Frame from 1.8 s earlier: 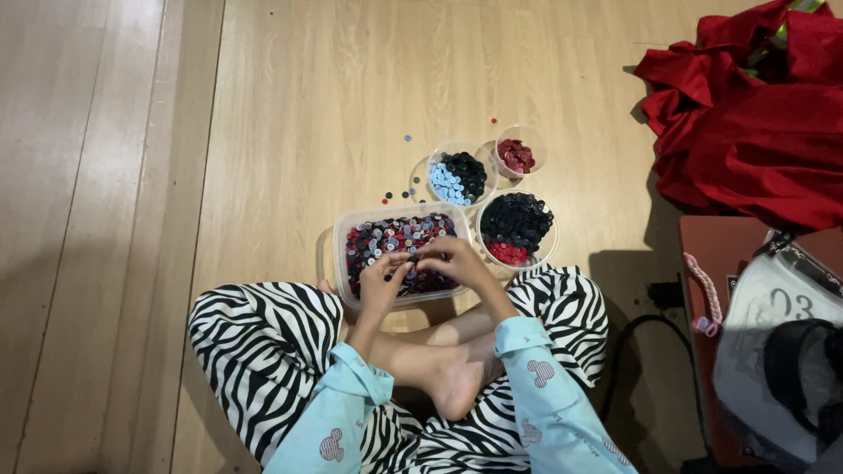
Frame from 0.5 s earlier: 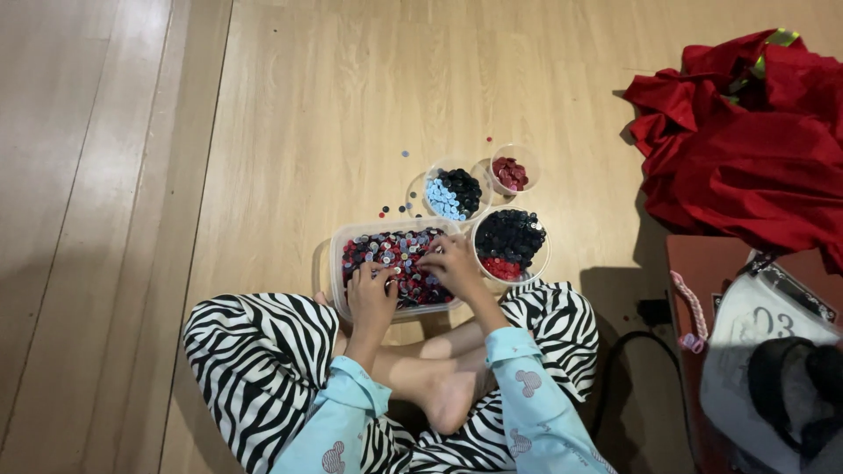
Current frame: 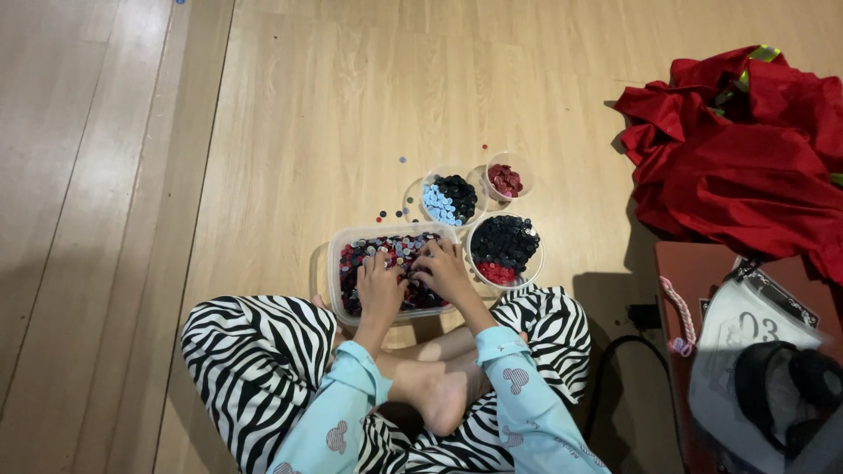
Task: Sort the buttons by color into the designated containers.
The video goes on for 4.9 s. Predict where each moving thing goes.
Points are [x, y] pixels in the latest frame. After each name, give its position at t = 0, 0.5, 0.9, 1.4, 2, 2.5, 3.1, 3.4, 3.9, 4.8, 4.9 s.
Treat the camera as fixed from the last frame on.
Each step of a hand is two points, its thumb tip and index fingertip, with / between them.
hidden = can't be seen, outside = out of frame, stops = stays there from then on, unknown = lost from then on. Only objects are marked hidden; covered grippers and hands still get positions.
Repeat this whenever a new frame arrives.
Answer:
dark button: hidden hidden [413, 262] [411, 261] [519, 221] hidden hidden hidden hidden hidden hidden
left hand: [404, 284]/[400, 276] [405, 268]/[400, 270] [408, 264]/[408, 262] [407, 263]/[407, 260] [386, 263]/[386, 256] [400, 278]/[398, 272] [406, 282]/[401, 278] [408, 277]/[404, 276] [410, 261]/[413, 258] [412, 266]/[408, 267] [412, 265]/[410, 267]
right hand: [416, 276]/[419, 269] [416, 267]/[423, 264] [414, 266]/[417, 261] [416, 263]/[413, 258] [515, 220]/[517, 221] [452, 244]/[455, 238] [417, 265]/[420, 259] [432, 254]/[433, 248] [420, 259]/[416, 251] [415, 266]/[415, 262] [415, 267]/[413, 262]

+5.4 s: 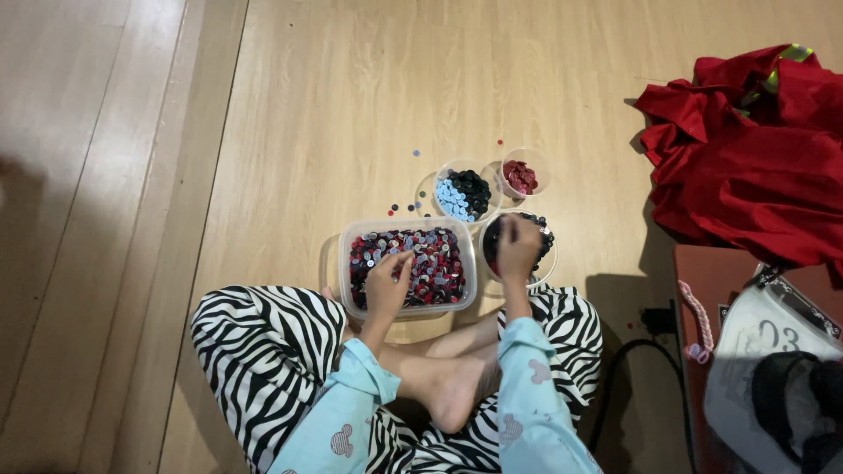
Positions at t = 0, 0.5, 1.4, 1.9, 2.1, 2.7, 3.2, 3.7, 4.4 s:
dark button: hidden hidden hidden hidden hidden [419, 264] [420, 265] [423, 268] [543, 228]
left hand: [410, 260]/[413, 254] [399, 270]/[402, 262] [415, 277]/[417, 275] [414, 303]/[412, 300] [411, 299]/[406, 296] [412, 265]/[411, 268] [410, 264]/[414, 267] [420, 274]/[423, 267] [396, 272]/[394, 264]
right hand: [506, 218]/[505, 217] [519, 221]/[524, 213] [441, 287]/[442, 283] [423, 310]/[424, 299] [418, 306]/[420, 301] [422, 273]/[422, 272] [423, 270]/[421, 266] [425, 274]/[426, 264] [537, 230]/[545, 229]

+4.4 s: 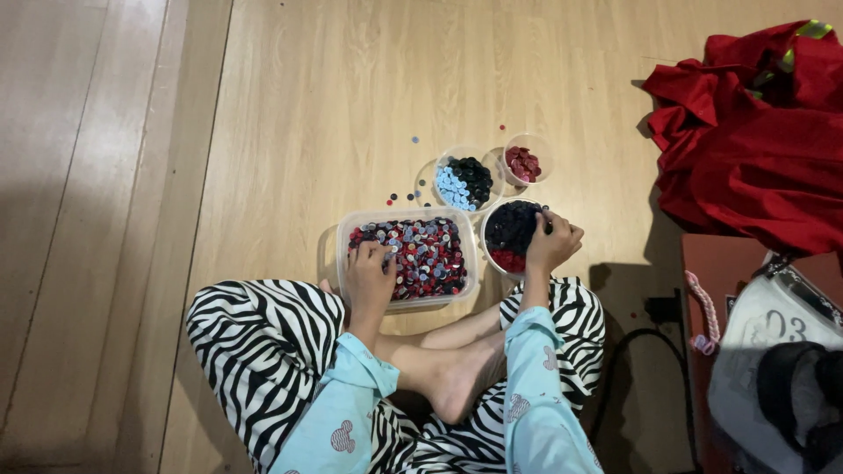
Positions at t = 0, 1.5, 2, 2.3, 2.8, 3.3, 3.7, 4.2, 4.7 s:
dark button: hidden [418, 247] [418, 247] [505, 213] hidden hidden hidden hidden hidden
left hand: [392, 260]/[390, 251] [419, 251]/[419, 249] [411, 246]/[413, 246] [407, 258]/[390, 233] [419, 267]/[401, 222] [399, 256]/[403, 223] [396, 255]/[403, 221] [396, 253]/[397, 225] [409, 264]/[394, 225]
right hand: [536, 216]/[545, 214] [421, 254]/[421, 242] [422, 252]/[421, 242] [502, 215]/[501, 209] [428, 234]/[444, 211] [406, 250]/[418, 235] [408, 251]/[418, 238] [405, 252]/[408, 234] [418, 250]/[419, 238]

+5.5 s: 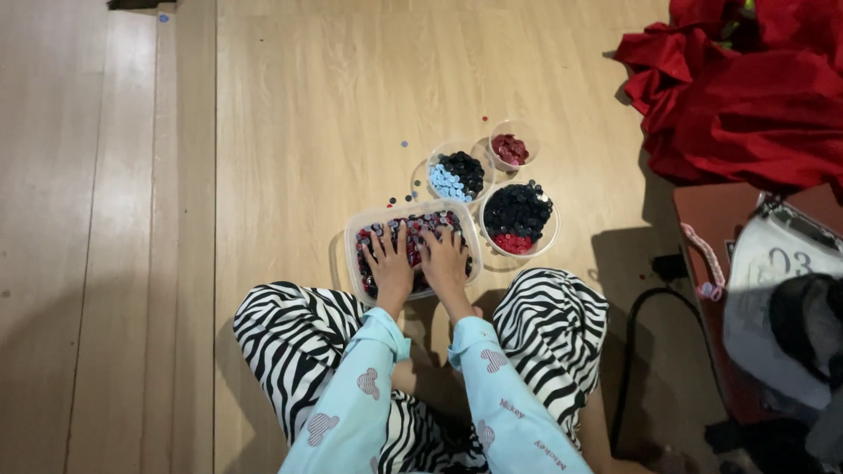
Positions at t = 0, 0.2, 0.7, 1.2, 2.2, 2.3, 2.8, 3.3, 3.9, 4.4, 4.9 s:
left hand: [406, 264]/[402, 222] [412, 269]/[403, 225] [418, 270]/[411, 244] [420, 259]/[414, 246] [415, 256]/[418, 246] [415, 258]/[416, 246] [419, 260]/[421, 249] [422, 262]/[422, 256] [415, 261]/[418, 253] [418, 261]/[419, 258] [422, 257]/[423, 246]
right hand: [420, 246]/[421, 235] [419, 248]/[422, 243] [429, 256]/[433, 253] [458, 242]/[457, 221] [445, 245]/[442, 243] [487, 249]/[492, 232] [593, 290]/[601, 304] [590, 277]/[597, 294] [599, 269]/[604, 288] [439, 267]/[433, 262] [425, 254]/[425, 245]

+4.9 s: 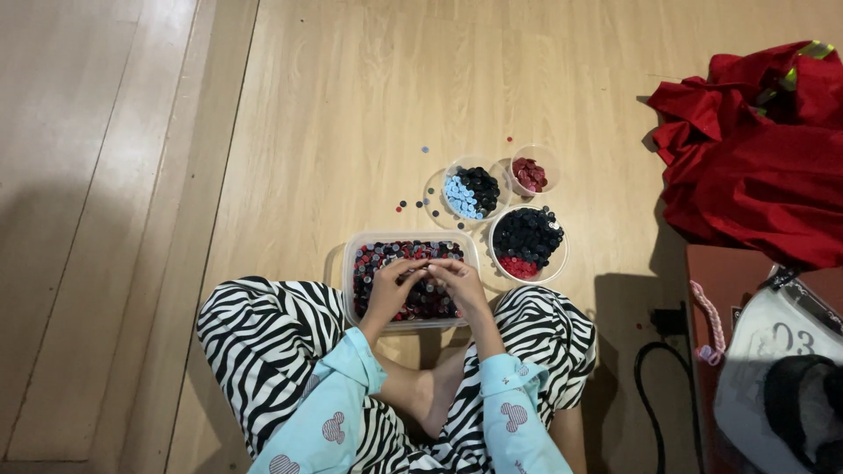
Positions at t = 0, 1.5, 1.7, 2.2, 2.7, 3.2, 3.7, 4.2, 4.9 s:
red button: [428, 265] [411, 253] [435, 242] [516, 259] hidden hidden hidden hidden hidden
left hand: [425, 272]/[428, 261] [409, 259]/[411, 250] [400, 253]/[400, 248] [412, 265]/[410, 265] [410, 267]/[411, 260] [414, 272]/[416, 269] [424, 283]/[418, 270] [407, 277]/[410, 277] [415, 295]/[416, 283]
right hand: [428, 269]/[429, 260] [408, 257]/[406, 246] [431, 244]/[433, 238] [515, 264]/[518, 260] [429, 277]/[426, 272] [431, 275]/[427, 268] [506, 249]/[505, 245] [444, 293]/[443, 283] [439, 283]/[436, 280]

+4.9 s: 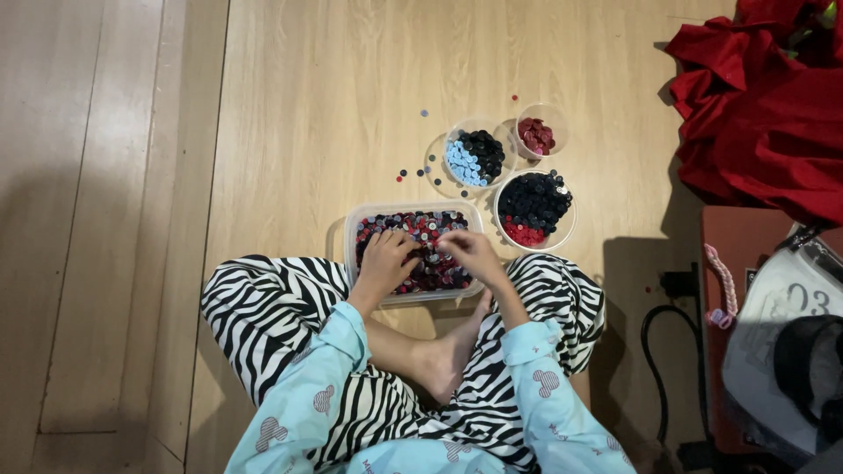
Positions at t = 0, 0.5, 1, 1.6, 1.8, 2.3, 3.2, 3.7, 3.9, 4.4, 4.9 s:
red button: hidden hidden hidden hidden hidden hidden [420, 241] [420, 240] [420, 237] [419, 245] [443, 235]
left hand: [415, 261]/[416, 249] [411, 261]/[412, 252] [413, 248]/[413, 232] [399, 236]/[399, 223] [400, 251]/[401, 240] [407, 268]/[407, 259] [418, 245]/[420, 237] [418, 243]/[422, 232] [416, 243]/[420, 230] [418, 244]/[420, 236] [418, 237]/[412, 243]
right hand: [438, 249]/[436, 246] [533, 226]/[533, 216] [434, 247]/[430, 237] [466, 226]/[472, 215] [526, 225]/[525, 220] [474, 225]/[470, 217] [421, 244]/[419, 235] [421, 246]/[421, 239] [422, 240]/[422, 233] [419, 253]/[421, 248] [441, 241]/[445, 235]

